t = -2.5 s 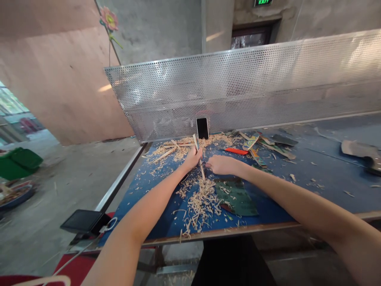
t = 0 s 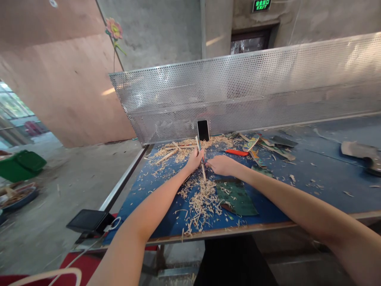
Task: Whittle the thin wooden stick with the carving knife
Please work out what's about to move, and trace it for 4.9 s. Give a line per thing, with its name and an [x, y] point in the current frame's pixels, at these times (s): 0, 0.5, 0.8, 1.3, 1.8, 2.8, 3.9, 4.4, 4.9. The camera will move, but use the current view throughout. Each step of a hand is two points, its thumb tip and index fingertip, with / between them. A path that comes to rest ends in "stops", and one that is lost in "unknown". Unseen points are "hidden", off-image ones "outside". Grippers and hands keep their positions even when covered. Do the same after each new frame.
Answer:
small carving knife: [207, 164] [207, 175] [207, 161] [207, 164] [207, 165] [208, 166] [209, 176] [206, 159] [207, 157]
right hand: [208, 165]/[210, 168] [207, 173]/[212, 176] [208, 163]/[209, 163] [210, 167]/[209, 169] [209, 165]/[211, 167] [209, 167]/[209, 169] [209, 177]/[213, 179] [208, 160]/[206, 159] [209, 158]/[206, 158]

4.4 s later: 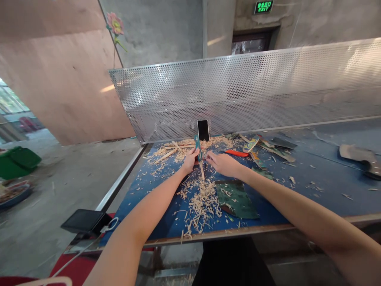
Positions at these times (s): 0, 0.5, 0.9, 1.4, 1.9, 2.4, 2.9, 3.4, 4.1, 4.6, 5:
small carving knife: [207, 160] [207, 157] [208, 160] [207, 161] [207, 164] [207, 163] [208, 163] [206, 173] [206, 163] stops
right hand: [208, 160]/[206, 159] [209, 158]/[207, 158] [209, 161]/[207, 161] [208, 163]/[206, 162] [207, 165]/[206, 166] [206, 165]/[204, 166] [207, 166]/[206, 167] [207, 175]/[208, 179] [205, 166]/[206, 169] [206, 168]/[206, 172] [206, 163]/[206, 163]

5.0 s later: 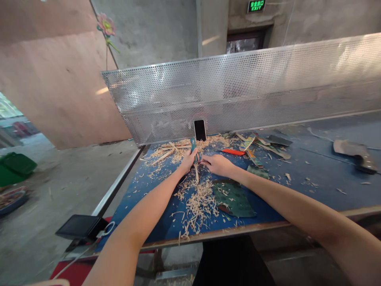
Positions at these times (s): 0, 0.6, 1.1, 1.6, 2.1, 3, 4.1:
left hand: [199, 146]/[197, 153] [196, 145]/[196, 152] [191, 144]/[196, 152] [192, 145]/[196, 152] [193, 147]/[196, 152] [196, 146]/[195, 153] [197, 146]/[194, 153]

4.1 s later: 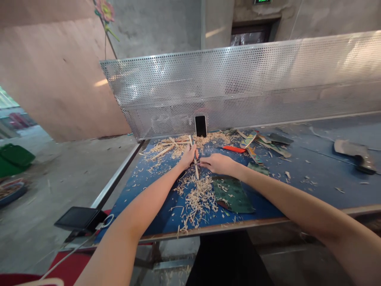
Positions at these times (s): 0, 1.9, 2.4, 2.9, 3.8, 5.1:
small carving knife: [202, 163] [201, 160] [201, 159] [201, 163] [201, 171] [200, 161]
right hand: [201, 164]/[202, 165] [205, 164]/[204, 161] [204, 164]/[204, 160] [204, 166]/[203, 164] [205, 173]/[204, 173] [201, 161]/[203, 160]

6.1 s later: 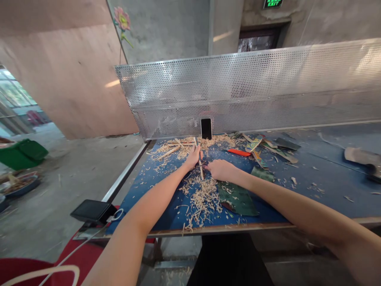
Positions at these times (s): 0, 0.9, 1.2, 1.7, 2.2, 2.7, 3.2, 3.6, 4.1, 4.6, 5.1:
small carving knife: [205, 166] [206, 167] [210, 167] [209, 157] [208, 156] [207, 158] [208, 160] [210, 155] [209, 159] stops
right hand: [207, 167]/[208, 169] [206, 168]/[208, 171] [211, 166]/[213, 168] [210, 157]/[212, 160] [209, 158]/[207, 158] [208, 160]/[205, 158] [207, 162]/[204, 162] [210, 158]/[207, 158] [208, 162]/[205, 161] stops

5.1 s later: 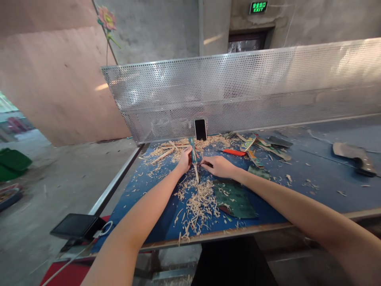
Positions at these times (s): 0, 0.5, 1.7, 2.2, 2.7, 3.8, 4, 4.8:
thin wooden stick with teal end: [195, 160] [195, 159] [204, 144] [205, 145] [207, 148] [192, 143] [190, 147] [195, 151]
small carving knife: [204, 164] [205, 159] [211, 148] [208, 153] [226, 140] [217, 139] [210, 145] [204, 151]
left hand: [193, 144]/[197, 149] [195, 143]/[199, 147] [206, 150]/[202, 157] [208, 151]/[203, 159] [207, 153]/[204, 160] [191, 121]/[188, 131] [197, 124]/[192, 135] [203, 127]/[195, 139]
right hand: [203, 166]/[201, 166] [202, 161]/[205, 164] [210, 148]/[210, 155] [208, 155]/[210, 159] [227, 139]/[226, 145] [215, 142]/[213, 142] [211, 146]/[208, 147] [207, 156]/[201, 152]

